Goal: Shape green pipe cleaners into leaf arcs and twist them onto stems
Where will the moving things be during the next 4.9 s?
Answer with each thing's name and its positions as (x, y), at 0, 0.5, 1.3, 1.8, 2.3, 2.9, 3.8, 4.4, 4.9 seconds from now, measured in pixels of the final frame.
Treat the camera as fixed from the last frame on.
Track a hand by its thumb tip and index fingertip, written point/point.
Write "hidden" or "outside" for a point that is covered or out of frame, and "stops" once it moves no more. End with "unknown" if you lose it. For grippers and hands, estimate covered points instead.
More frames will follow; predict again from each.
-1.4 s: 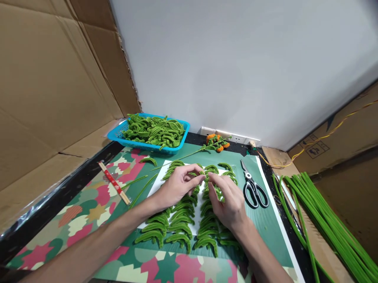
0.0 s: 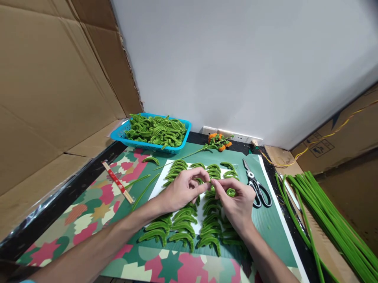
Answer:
small green pipe cleaner piece: (211, 183) (208, 182) (205, 176) (207, 180) (208, 180) (206, 180) (206, 179) (207, 186) (207, 186)
left hand: (212, 186)/(207, 183) (211, 183)/(204, 181) (209, 180)/(204, 185) (209, 181)/(204, 183) (210, 182)/(206, 181) (204, 180)/(205, 181) (208, 178)/(205, 180) (209, 187)/(203, 187) (202, 189)/(204, 193)
right hand: (215, 181)/(214, 187) (212, 185)/(210, 187) (215, 183)/(205, 179) (214, 182)/(208, 181) (212, 182)/(210, 187) (211, 183)/(208, 182) (213, 182)/(210, 179) (213, 187)/(207, 188) (208, 186)/(210, 191)

